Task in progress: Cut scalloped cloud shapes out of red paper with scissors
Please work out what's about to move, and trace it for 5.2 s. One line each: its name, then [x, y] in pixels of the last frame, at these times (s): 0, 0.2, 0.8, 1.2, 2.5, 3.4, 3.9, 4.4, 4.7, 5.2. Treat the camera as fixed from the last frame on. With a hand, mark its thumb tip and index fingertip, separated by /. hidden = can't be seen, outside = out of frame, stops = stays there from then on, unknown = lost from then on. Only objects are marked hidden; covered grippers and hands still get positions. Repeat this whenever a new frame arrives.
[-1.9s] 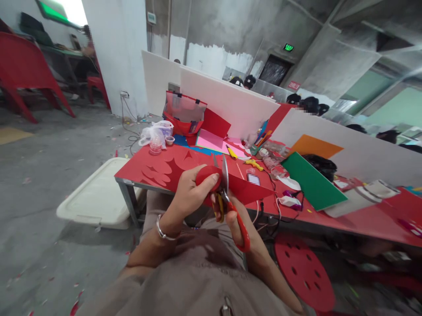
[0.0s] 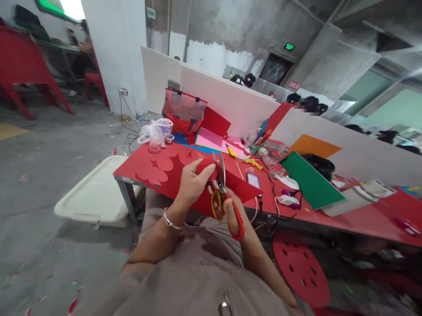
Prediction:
scissors with red and yellow handles: [222, 190] [222, 190] [222, 190] [222, 190] [223, 192] [218, 158] [214, 158] stops
round red paper cutout: [208, 169] [207, 170] [207, 171] [207, 171] [206, 172] [207, 147] [204, 150] stops
left hand: [219, 163]/[213, 173] [219, 164]/[213, 175] [220, 166]/[214, 177] [220, 165]/[213, 177] [217, 168]/[210, 178] [214, 145]/[209, 149] [208, 148]/[205, 153] stops
right hand: [224, 199]/[212, 194] [223, 200]/[211, 192] [223, 200]/[210, 193] [225, 200]/[210, 192] [222, 203]/[211, 198] [220, 154]/[212, 162] [216, 154]/[208, 162] stops

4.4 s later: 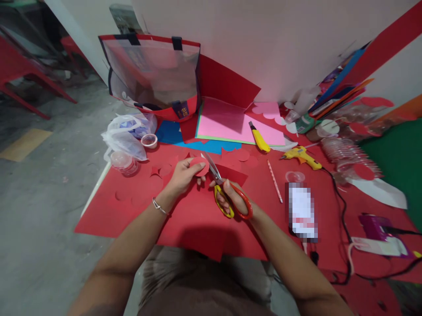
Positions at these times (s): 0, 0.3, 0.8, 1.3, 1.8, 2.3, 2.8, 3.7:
left hand: [207, 163]/[205, 169] [207, 163]/[204, 169] [207, 164]/[205, 169] [206, 163]/[204, 170] [207, 163]/[204, 170] [207, 164]/[204, 170] [209, 163]/[201, 168] [209, 167]/[204, 178]
right hand: [223, 180]/[211, 187] [225, 181]/[211, 187] [223, 181]/[211, 188] [222, 183]/[210, 189] [222, 182]/[210, 189] [222, 183]/[211, 190] [227, 183]/[213, 181] [228, 191]/[209, 190]

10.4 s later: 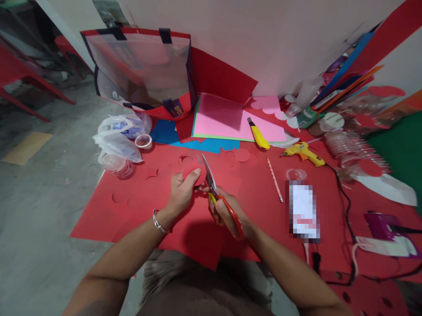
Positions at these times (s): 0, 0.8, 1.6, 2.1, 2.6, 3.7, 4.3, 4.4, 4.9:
scissors with red and yellow handles: [214, 191] hidden [236, 174] stops
round red paper cutout: [195, 173] [197, 176] [215, 189] [215, 186] [216, 191] stops
left hand: [200, 168]/[199, 181] [203, 171]/[200, 183] [227, 192]/[219, 177] [223, 186]/[213, 176] [227, 196]/[218, 182] [216, 184]/[212, 182] [214, 180]/[209, 176] [217, 182]/[211, 178] [223, 189]/[217, 180]

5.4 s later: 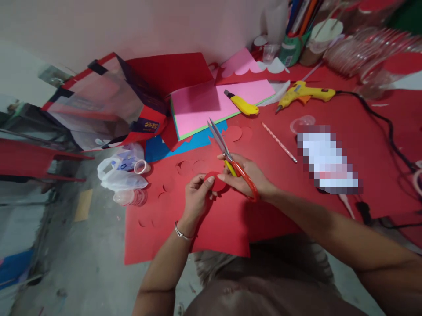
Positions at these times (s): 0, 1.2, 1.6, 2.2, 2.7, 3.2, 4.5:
scissors with red and yellow handles: [229, 158] [216, 186] [216, 186] [215, 185] [215, 186] [216, 185] hidden
round red paper cutout: [216, 182] [194, 184] stops
left hand: [214, 176]/[210, 182] [191, 177]/[192, 186] stops
right hand: [218, 177]/[217, 161] [216, 196]/[212, 193] stops

